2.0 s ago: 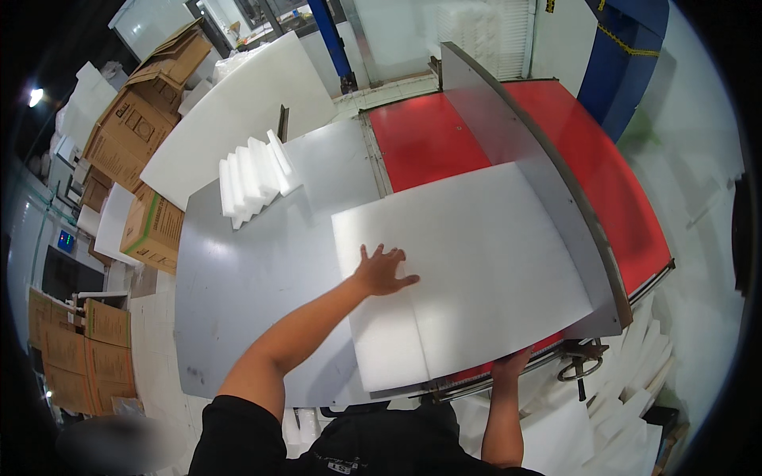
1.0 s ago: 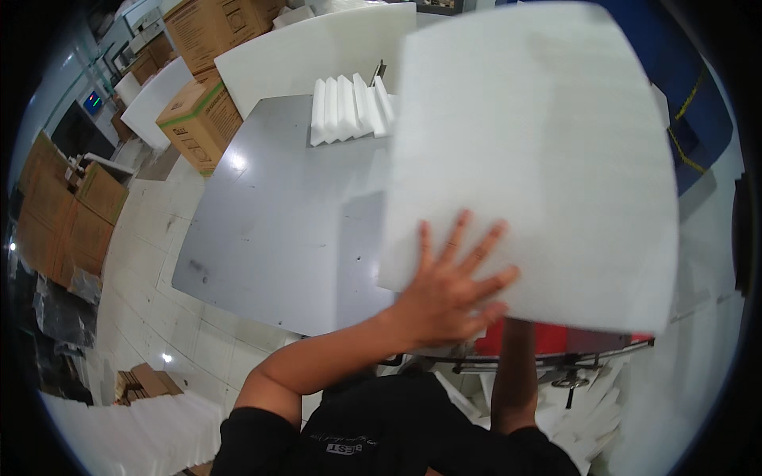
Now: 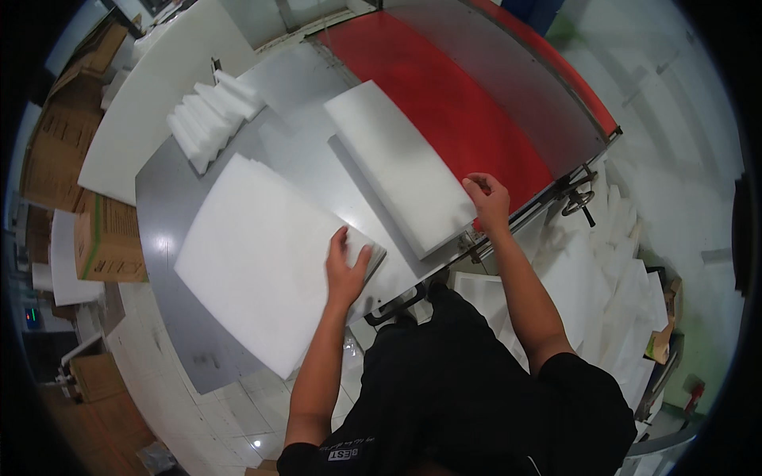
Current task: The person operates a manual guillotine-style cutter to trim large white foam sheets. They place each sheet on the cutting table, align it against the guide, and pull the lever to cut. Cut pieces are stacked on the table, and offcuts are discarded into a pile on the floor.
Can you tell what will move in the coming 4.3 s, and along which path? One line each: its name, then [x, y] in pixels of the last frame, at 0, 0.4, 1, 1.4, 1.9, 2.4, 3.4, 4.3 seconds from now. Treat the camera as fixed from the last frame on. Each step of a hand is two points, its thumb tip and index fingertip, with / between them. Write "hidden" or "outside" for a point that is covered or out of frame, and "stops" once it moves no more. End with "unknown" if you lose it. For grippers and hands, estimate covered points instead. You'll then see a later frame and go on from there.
stack of wide white foam sheets: [272, 256] [258, 262] [258, 262] [258, 262] [258, 262] [266, 255] [352, 208] [316, 192]
stack of long narrow white foam sheets: [399, 164] [389, 166] [399, 147] [263, 179] [174, 359] [169, 349] [192, 332] [172, 350]
left hand: [368, 248]/[346, 228] [404, 208]/[396, 207] [404, 191]/[380, 193] [283, 272]/[258, 239] [203, 394]/[213, 384] [200, 382]/[176, 381] [302, 262]/[309, 264] [214, 405]/[242, 415]
right hand: [463, 185]/[468, 179] [447, 204]/[438, 200] [478, 182]/[456, 186] [393, 217]/[369, 192] [220, 370]/[228, 353] [268, 335]/[248, 301] [454, 214]/[456, 193] [408, 197]/[408, 190]

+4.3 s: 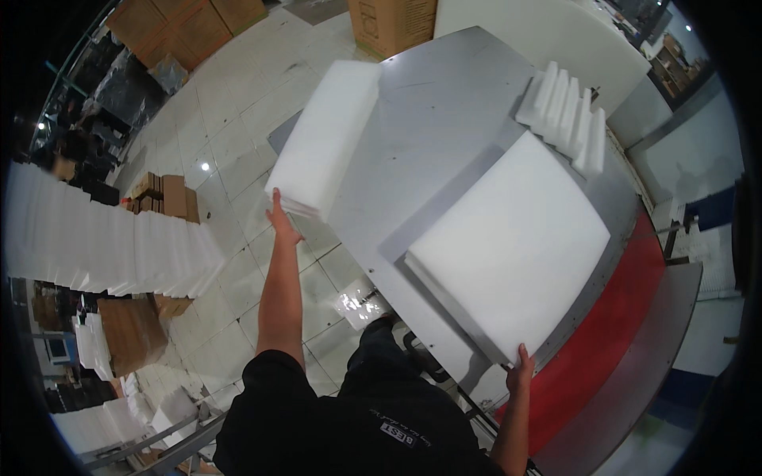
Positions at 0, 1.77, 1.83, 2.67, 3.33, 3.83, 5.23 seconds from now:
stack of wide white foam sheets: [514, 244] [502, 194] stops
stack of long narrow white foam sheets: [324, 137] [595, 421] [574, 432] [557, 442] [559, 446] [568, 433] [567, 396]
left hand: [275, 189]/[270, 210] [541, 357]/[555, 334] [542, 366]/[549, 352] [573, 400]/[566, 390] [573, 411]/[570, 398] [586, 419]/[596, 394] [510, 380]/[500, 364]
right hand: [523, 347]/[526, 339] [507, 392]/[516, 380] [502, 391]/[508, 385] [550, 428]/[529, 435] [553, 434]/[532, 440] [563, 429]/[578, 433] [550, 424]/[570, 421]

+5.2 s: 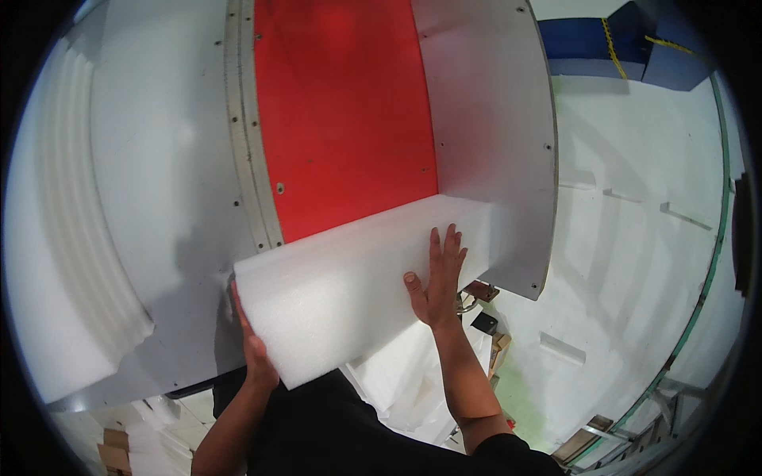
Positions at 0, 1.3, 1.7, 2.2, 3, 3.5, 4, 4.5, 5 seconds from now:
stack of long narrow white foam sheets: [351, 286] [386, 274] [396, 254] [356, 282] [366, 276] [366, 257] [369, 240] [370, 245] [369, 252]
grey and red sliding cutting table: [208, 131] [208, 131] [208, 131] [208, 131] [208, 131] [216, 144] [204, 168] [201, 131] [195, 142]
left hand: [251, 338]/[244, 290] [403, 198]/[388, 178] [419, 220]/[418, 188] [297, 264]/[220, 213] [316, 311]/[257, 276] [271, 275]/[250, 250] [267, 264]/[260, 247] [276, 272]/[261, 248] [284, 260]/[263, 236]
right hand: [403, 273]/[436, 230] [431, 268]/[406, 272] [458, 286]/[486, 279] [430, 247]/[463, 215] [440, 233]/[467, 205] [431, 215]/[463, 184] [428, 207]/[462, 171] [427, 212]/[455, 178] [355, 247]/[386, 203]

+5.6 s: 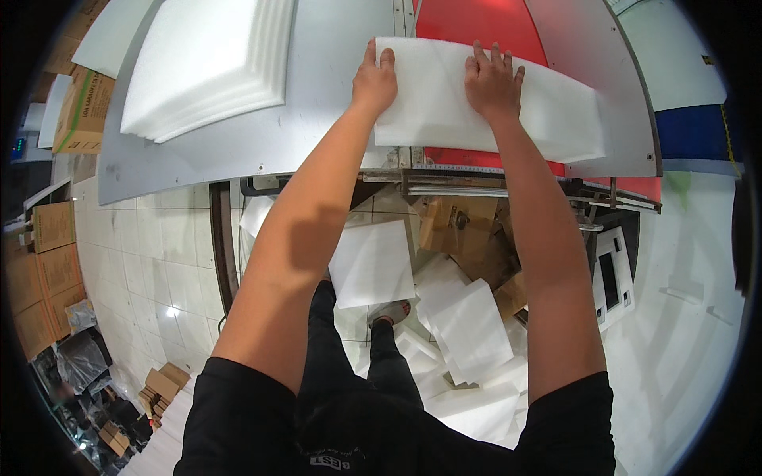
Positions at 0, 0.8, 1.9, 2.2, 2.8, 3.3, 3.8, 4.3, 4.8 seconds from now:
grey and red sliding cutting table: [357, 24] [352, 20] [337, 49] [346, 50] [362, 31] [355, 33] [356, 44] [358, 7] [360, 26]
left hand: [390, 50]/[370, 40] [389, 53]/[369, 43] [389, 46]/[374, 38] [389, 47]/[365, 37] [250, 195]/[266, 186] [266, 180]/[276, 163] [270, 174]/[279, 158] [273, 172]/[284, 159] [269, 185]/[283, 178]
right hand: [472, 61]/[481, 42] [475, 62]/[481, 43] [472, 63]/[481, 52] [461, 61]/[476, 44] [453, 54]/[462, 34] [453, 48]/[465, 32] [455, 50]/[464, 35] [453, 53]/[461, 37] [448, 61]/[456, 47]

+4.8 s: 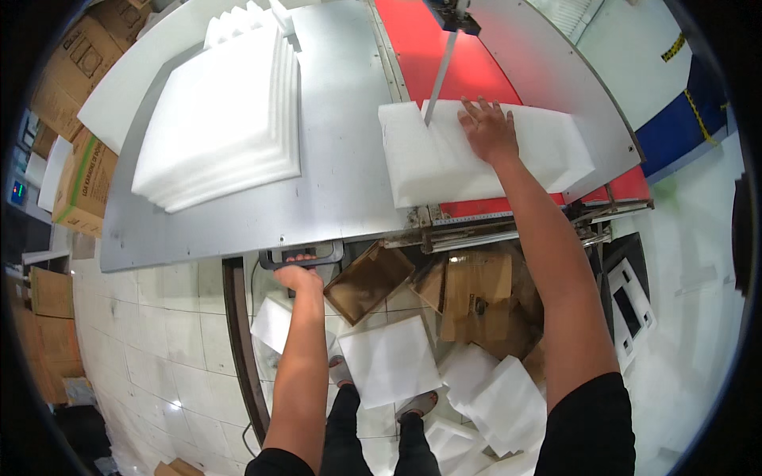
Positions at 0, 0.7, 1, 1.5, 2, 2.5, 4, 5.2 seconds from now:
stack of long narrow white foam sheets: [488, 152] [510, 148] [513, 140] [515, 133] [510, 123] [510, 101] [178, 115] [174, 88]
stack of small white foam offcuts: [408, 152] [408, 152] [393, 159] [389, 140] [398, 133] [394, 140] stops
left hand: [276, 268]/[291, 260] [341, 194]/[335, 172] [404, 134]/[398, 108] [387, 107]/[390, 94] [386, 115]/[397, 93] [463, 103]/[467, 91] [88, 158]/[107, 134] [371, 273]/[369, 235]
right hand: [462, 116]/[467, 98] [456, 117]/[460, 103] [463, 106]/[470, 91] [449, 219]/[457, 208] [466, 186]/[475, 185] [518, 152]/[486, 162] [161, 166]/[160, 184] [510, 207]/[480, 181]

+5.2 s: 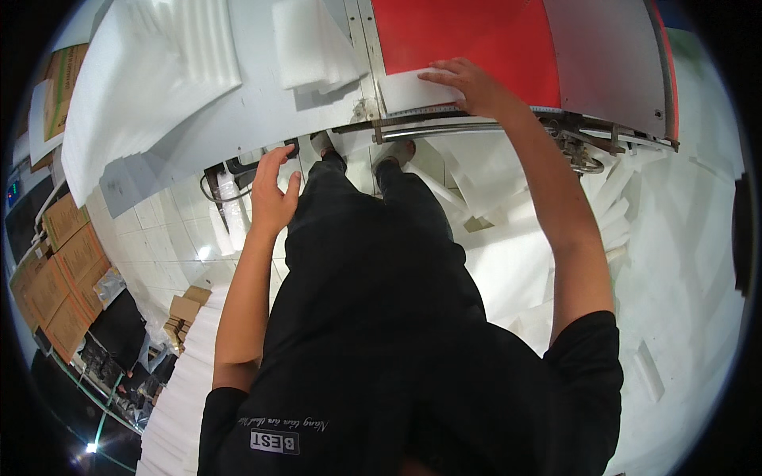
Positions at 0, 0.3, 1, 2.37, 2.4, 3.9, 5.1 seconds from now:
small white foam rectangle: [419, 89] [412, 87] [414, 85] [433, 87] [432, 88] [431, 70] [397, 63]
left hand: [297, 173]/[293, 147] [347, 149]/[358, 114] [344, 124]/[376, 93] [384, 135]/[396, 96] [383, 135]/[395, 97] [302, 206]/[301, 201] [301, 204]/[299, 199]
right hand: [457, 100]/[423, 73] [449, 98]/[414, 72] [456, 84]/[457, 71] [474, 88]/[471, 64] [472, 89]/[469, 65] [459, 93]/[463, 74] [386, 92]/[418, 48]

